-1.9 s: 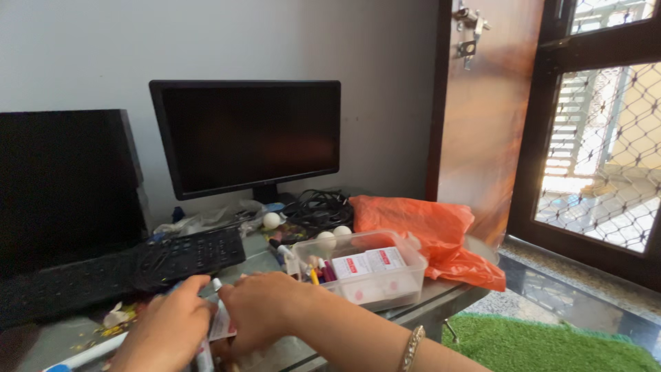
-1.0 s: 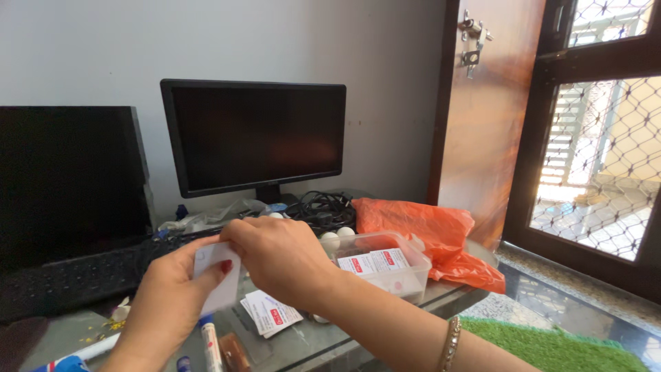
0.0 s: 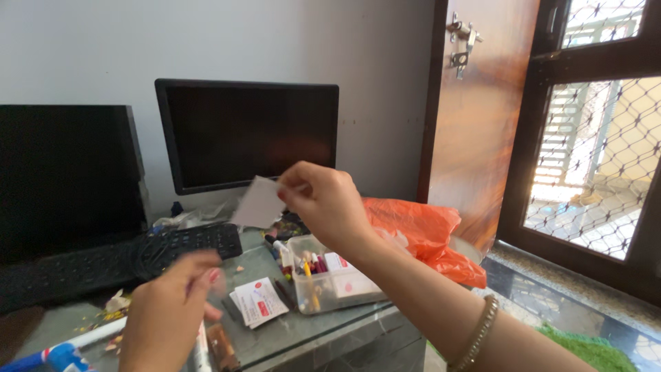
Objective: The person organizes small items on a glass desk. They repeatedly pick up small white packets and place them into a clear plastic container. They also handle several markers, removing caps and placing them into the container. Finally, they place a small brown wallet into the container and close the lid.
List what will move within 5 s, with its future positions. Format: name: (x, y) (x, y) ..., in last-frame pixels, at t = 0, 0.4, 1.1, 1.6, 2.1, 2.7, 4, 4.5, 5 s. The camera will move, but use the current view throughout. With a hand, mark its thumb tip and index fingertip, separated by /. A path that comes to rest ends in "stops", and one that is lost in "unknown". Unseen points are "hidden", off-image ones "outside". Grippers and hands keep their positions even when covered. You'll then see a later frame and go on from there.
white card with red print: (258, 204) (318, 225) (380, 247) (367, 260) (364, 263) (367, 264) (361, 268) stops
white card with red print: (259, 302) (259, 302) (259, 302) (259, 302) (259, 302) (259, 302) (259, 302) (235, 323) (239, 293)
left hand: (218, 275)/(218, 251) (302, 228)/(286, 228) (342, 251)/(338, 244) (335, 259)/(335, 250) (336, 256)/(334, 247) (336, 254)/(330, 246) (224, 310)/(227, 279) (211, 328)/(216, 281) (212, 323)/(213, 287)
right hand: (281, 193)/(283, 188) (341, 236)/(329, 228) (378, 242)/(365, 223) (363, 255)/(367, 251) (362, 260)/(350, 265) (363, 253)/(358, 253) (275, 322)/(249, 283) (267, 347)/(234, 308) (256, 285)/(253, 282)

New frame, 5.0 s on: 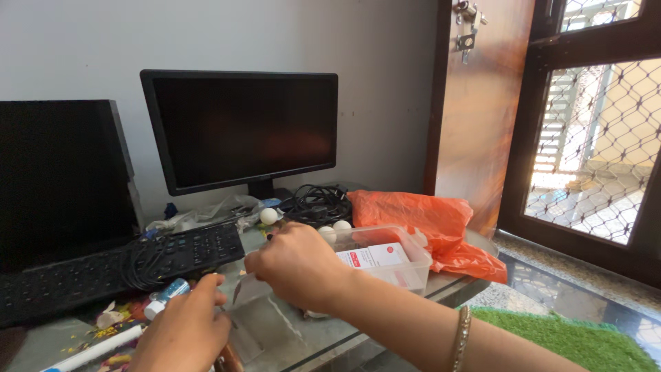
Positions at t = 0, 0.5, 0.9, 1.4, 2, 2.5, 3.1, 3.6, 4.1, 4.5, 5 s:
white card with red print: (248, 287) (245, 253) (242, 220) (261, 195) (293, 243) (367, 252) (367, 259) stops
white card with red print: hidden (254, 315) (254, 315) (254, 315) (254, 315) (254, 315) (254, 315) (254, 315) (238, 314) (227, 297) (233, 279)
left hand: (219, 320)/(217, 281) (221, 317)/(201, 255) (248, 316)/(208, 263) (239, 271)/(226, 239) (277, 231)/(285, 242) (330, 272)/(329, 240) (339, 273)/(330, 233) (216, 306)/(221, 283) (222, 320)/(225, 309) (216, 303)/(215, 286) (223, 289)/(204, 279)
right hand: (266, 277)/(262, 275) (266, 248)/(266, 243) (273, 210)/(260, 210) (291, 183)/(282, 177) (295, 232)/(291, 205) (366, 249)/(357, 230) (360, 266)/(351, 246) (245, 334)/(228, 280) (252, 349)/(234, 289) (231, 342)/(223, 267) (233, 294)/(231, 232)

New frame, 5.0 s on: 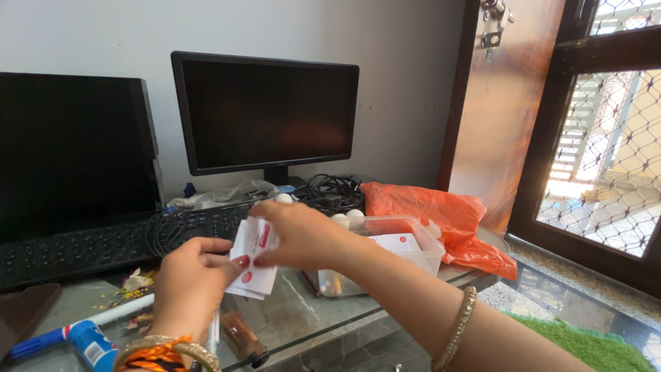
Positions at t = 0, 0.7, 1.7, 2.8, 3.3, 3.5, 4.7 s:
white card with red print: (256, 253) (293, 248) (402, 242) (388, 243) stops
white card with red print: hidden (260, 293) (260, 293) (260, 293) (248, 295) (250, 294) (368, 188)
left hand: (246, 262)/(228, 252) (252, 251)/(246, 253) (385, 252)/(380, 218) (261, 268)/(256, 261) (225, 291)/(232, 280) (228, 291)/(233, 277) (331, 224)/(321, 212)
right hand: (256, 266)/(255, 210) (288, 218)/(278, 204) (402, 243)/(395, 226) (290, 269)/(278, 237) (258, 323)/(252, 260) (255, 322)/(250, 257) (383, 180)/(378, 156)

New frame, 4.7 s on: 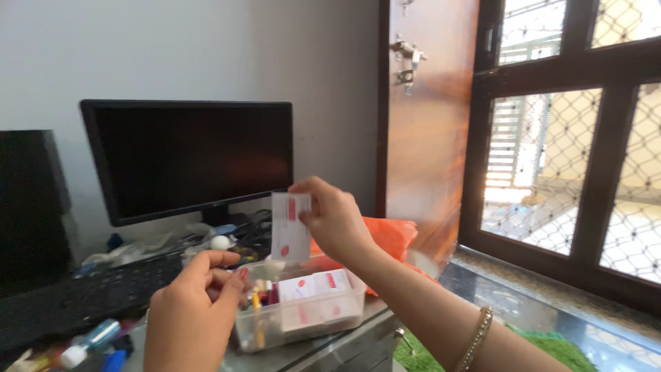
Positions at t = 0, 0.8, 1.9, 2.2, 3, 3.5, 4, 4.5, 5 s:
white card with red print: (290, 227) (307, 282) (304, 286) stops
clear plastic ruler: hidden (175, 344) hidden hidden (133, 297) (253, 247) (294, 291) hidden hidden
left hand: (240, 275)/(231, 262) (309, 293)/(301, 288) (106, 330)/(119, 314) (90, 366)/(105, 335) (103, 350)/(97, 328) (226, 281)/(224, 258) (260, 298)/(270, 292) (201, 274)/(197, 268) (171, 346)/(173, 329)
right hand: (300, 219)/(293, 195) (311, 290)/(303, 269) (142, 361)/(166, 330) (152, 358)/(174, 340) (204, 283)/(190, 268) (290, 249)/(291, 236) (307, 281)/(300, 275) (252, 260)/(247, 251) (206, 336)/(210, 315)

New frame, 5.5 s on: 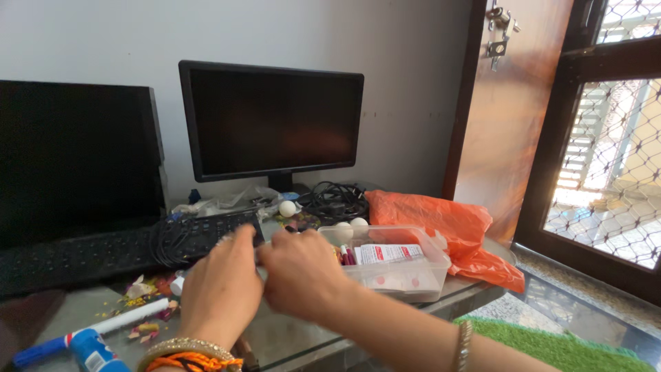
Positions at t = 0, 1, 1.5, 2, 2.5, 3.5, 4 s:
small blue bottle with white cap: hidden hidden (193, 278) (194, 273) hidden hidden (344, 256)
left hand: (246, 267)/(246, 240) (259, 246)/(265, 235) (172, 293)/(170, 290) (176, 281)/(178, 278) (219, 202)/(215, 215) (339, 226)/(338, 217) (308, 225)/(282, 228)
right hand: (273, 283)/(272, 267) (294, 239)/(285, 232) (211, 271)/(211, 257) (206, 278)/(198, 253) (221, 241)/(240, 234) (344, 245)/(359, 222) (325, 209)/(333, 213)

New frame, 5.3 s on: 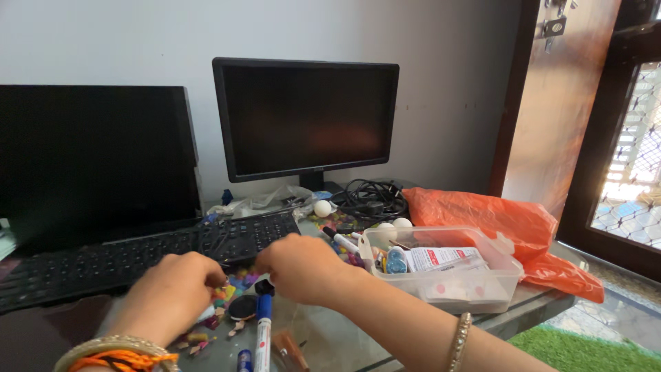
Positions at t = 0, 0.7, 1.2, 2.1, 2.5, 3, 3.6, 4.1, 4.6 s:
clear tube with black cap: hidden (285, 256) (434, 251) (441, 286) stops
brown tube with dark cap: (290, 352) (290, 352) (290, 352) (290, 352) (307, 316) (327, 270) (416, 229) (443, 248) (444, 250)
left hand: (212, 293)/(218, 288) (280, 258)/(286, 244) (415, 240)/(415, 218) (261, 318)/(261, 312) (264, 326)/(269, 318) (329, 294)/(322, 294) (392, 250)/(398, 204) (440, 253)/(436, 239) (259, 272)/(267, 272)
right hand: (280, 279)/(260, 275) (295, 266)/(292, 246) (444, 249)/(441, 245) outside/(297, 325) (290, 354)/(291, 331) (331, 270)/(323, 265) (435, 218)/(428, 218) (452, 238)/(448, 231) (298, 286)/(296, 267)

